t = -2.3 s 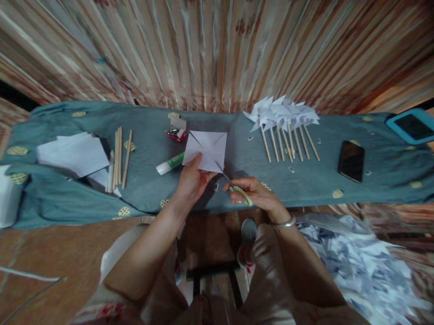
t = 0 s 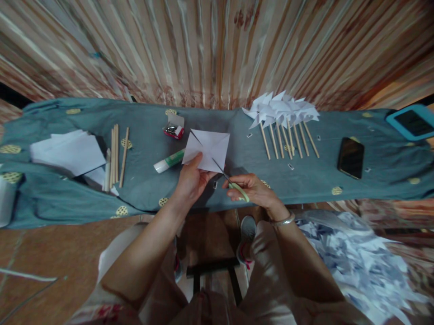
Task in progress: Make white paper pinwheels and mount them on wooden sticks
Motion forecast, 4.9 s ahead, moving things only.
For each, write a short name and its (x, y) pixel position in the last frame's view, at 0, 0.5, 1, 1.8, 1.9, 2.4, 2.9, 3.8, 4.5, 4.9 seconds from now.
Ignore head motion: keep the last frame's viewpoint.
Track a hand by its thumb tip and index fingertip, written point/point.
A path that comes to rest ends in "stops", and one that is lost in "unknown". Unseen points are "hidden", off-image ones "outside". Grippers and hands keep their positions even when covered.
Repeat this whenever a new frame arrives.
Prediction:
white paper square with diagonal slits: (207, 150) (209, 152) (209, 152) (207, 151) (204, 149) (206, 154) (218, 165) (218, 170) (214, 171) (214, 173)
green-handled scissors: (231, 182) (231, 183) (230, 182) (230, 182) (230, 182) (246, 169) (247, 164) (243, 158) (246, 163) (246, 163)
left hand: (203, 154)/(205, 146) (205, 155)/(209, 149) (205, 156)/(208, 148) (204, 154)/(205, 146) (201, 152)/(203, 144) (202, 156)/(204, 148) (222, 170)/(226, 165) (219, 184)/(217, 182) (214, 191)/(223, 182) (212, 192)/(220, 185)
right hand: (225, 198)/(225, 191) (226, 197)/(224, 189) (224, 196)/(224, 190) (224, 197)/(225, 190) (225, 197)/(225, 191) (244, 176)/(247, 168) (251, 170)/(257, 158) (250, 167)/(246, 160) (226, 176)/(220, 168) (223, 179)/(219, 176)

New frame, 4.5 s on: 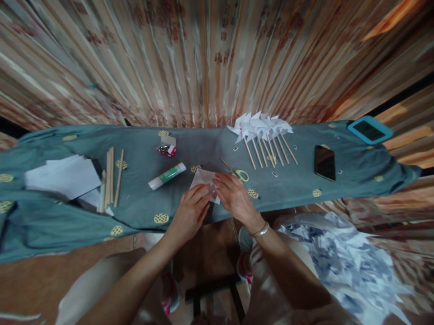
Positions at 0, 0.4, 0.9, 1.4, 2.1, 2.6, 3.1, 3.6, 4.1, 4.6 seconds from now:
green and white glue stick: (169, 175) (169, 175) (169, 175) (169, 175) (169, 175) (173, 174) (171, 174) (205, 176) (225, 165) (222, 169)
white glue stick cap: (155, 184) (155, 184) (155, 184) (155, 184) (155, 184) (152, 186) (170, 189) (192, 193) (187, 185) (172, 184)
left hand: (207, 203)/(216, 194) (206, 205)/(213, 198) (209, 202)/(212, 198) (209, 203)/(211, 198) (209, 206)/(212, 199) (183, 186)/(187, 182) (166, 182)/(167, 173) (202, 184)/(207, 180) (196, 186)/(196, 180) (177, 185)/(179, 173)
right hand: (217, 188)/(212, 181) (216, 192)/(212, 189) (215, 182)/(211, 178) (175, 154)/(172, 157) (168, 149)/(169, 153) (171, 153)/(170, 155) (205, 168)/(201, 167) (202, 178)/(200, 176) (222, 161)/(219, 165) (223, 162)/(218, 168)

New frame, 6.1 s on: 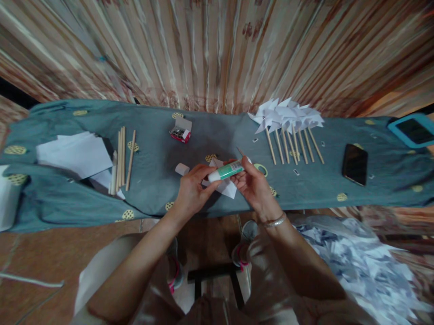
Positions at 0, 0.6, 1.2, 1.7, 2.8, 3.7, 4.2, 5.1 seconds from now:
green and white glue stick: (229, 170) (248, 161) (242, 162) (236, 160) (228, 162) (227, 178) (240, 164) (233, 162)
left hand: (222, 181)/(219, 173) (219, 188)/(222, 179) (223, 199)/(224, 189) stops
right hand: (243, 157)/(233, 162) (236, 164)/(238, 170) (227, 169)/(236, 172) (222, 167)/(232, 170) (216, 172)/(223, 170) (219, 184)/(221, 175) (225, 174)/(233, 174) (218, 172)/(226, 172)

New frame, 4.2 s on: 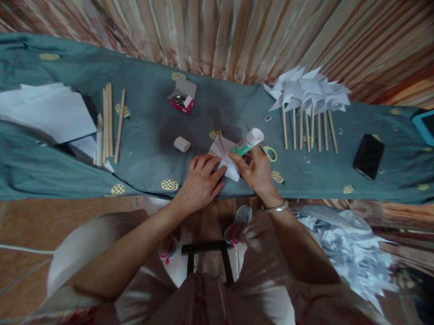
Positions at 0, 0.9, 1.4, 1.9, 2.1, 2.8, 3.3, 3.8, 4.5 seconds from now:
white paper square with diagonal slits: (224, 157) (223, 158) (223, 158) (223, 158) (223, 157) (223, 158) (223, 158) (230, 159) (238, 158)
green and white glue stick: (247, 144) (238, 141) (234, 144) (241, 148) (244, 147) (243, 140) (240, 143) (274, 137) (253, 144)
left hand: (225, 182)/(226, 170) (225, 182)/(226, 170) (224, 182)/(226, 170) (224, 182)/(227, 170) (225, 182)/(227, 170) (225, 182)/(226, 170) (225, 182)/(226, 170) (224, 178)/(227, 166) (204, 164)/(211, 155)
right hand: (230, 153)/(238, 154) (222, 151)/(231, 151) (221, 154)/(228, 150) (226, 157)/(234, 158) (229, 156)/(237, 156) (226, 150)/(235, 149) (223, 154)/(232, 153) (265, 135)/(263, 142) (240, 149)/(242, 154)

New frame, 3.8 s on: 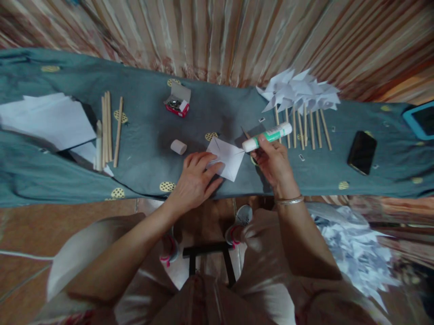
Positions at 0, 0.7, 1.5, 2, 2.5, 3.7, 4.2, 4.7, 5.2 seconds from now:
green and white glue stick: (267, 137) (248, 145) (262, 136) (248, 136) (235, 139) (217, 146) (192, 138) (188, 139) (188, 139)
white glue stick cap: (178, 147) (178, 147) (192, 150) (199, 151) (208, 150) (201, 155) (186, 150) (172, 147) (172, 147)
left hand: (220, 178)/(223, 166) (201, 165)/(208, 157) (183, 157)/(198, 142) (201, 157)/(199, 145) (212, 157)/(208, 145) (209, 154)/(206, 145) (197, 157)/(193, 137) (224, 177)/(226, 173) (225, 179)/(226, 177)
right hand: (258, 135)/(257, 142) (235, 149)/(237, 154) (254, 136)/(249, 139) (247, 136)/(244, 139) (236, 140)/(233, 142) (222, 150)/(218, 148) (240, 163)/(230, 163) (240, 168)/(230, 165) (232, 176)/(231, 174)

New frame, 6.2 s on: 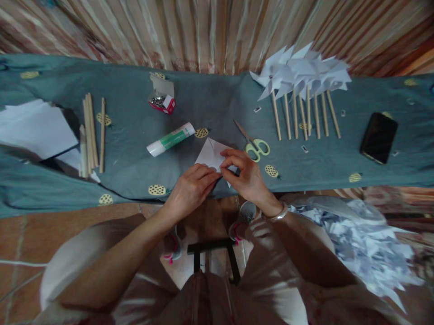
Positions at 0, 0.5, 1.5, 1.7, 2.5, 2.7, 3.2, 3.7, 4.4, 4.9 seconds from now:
left hand: (217, 181)/(222, 177) (216, 180)/(220, 176) (216, 178)/(219, 174) (216, 177)/(218, 174) (208, 173)/(211, 170) (200, 169)/(205, 167) (199, 168)/(205, 165) (206, 172)/(212, 168) stops
right hand: (224, 169)/(221, 172) (225, 170)/(225, 170) (226, 169)/(216, 168) (226, 170)/(215, 168) (237, 163)/(226, 150) (238, 167)/(224, 159) (232, 168)/(221, 165) (230, 170)/(216, 168) (228, 171)/(214, 167) (224, 172)/(208, 163)

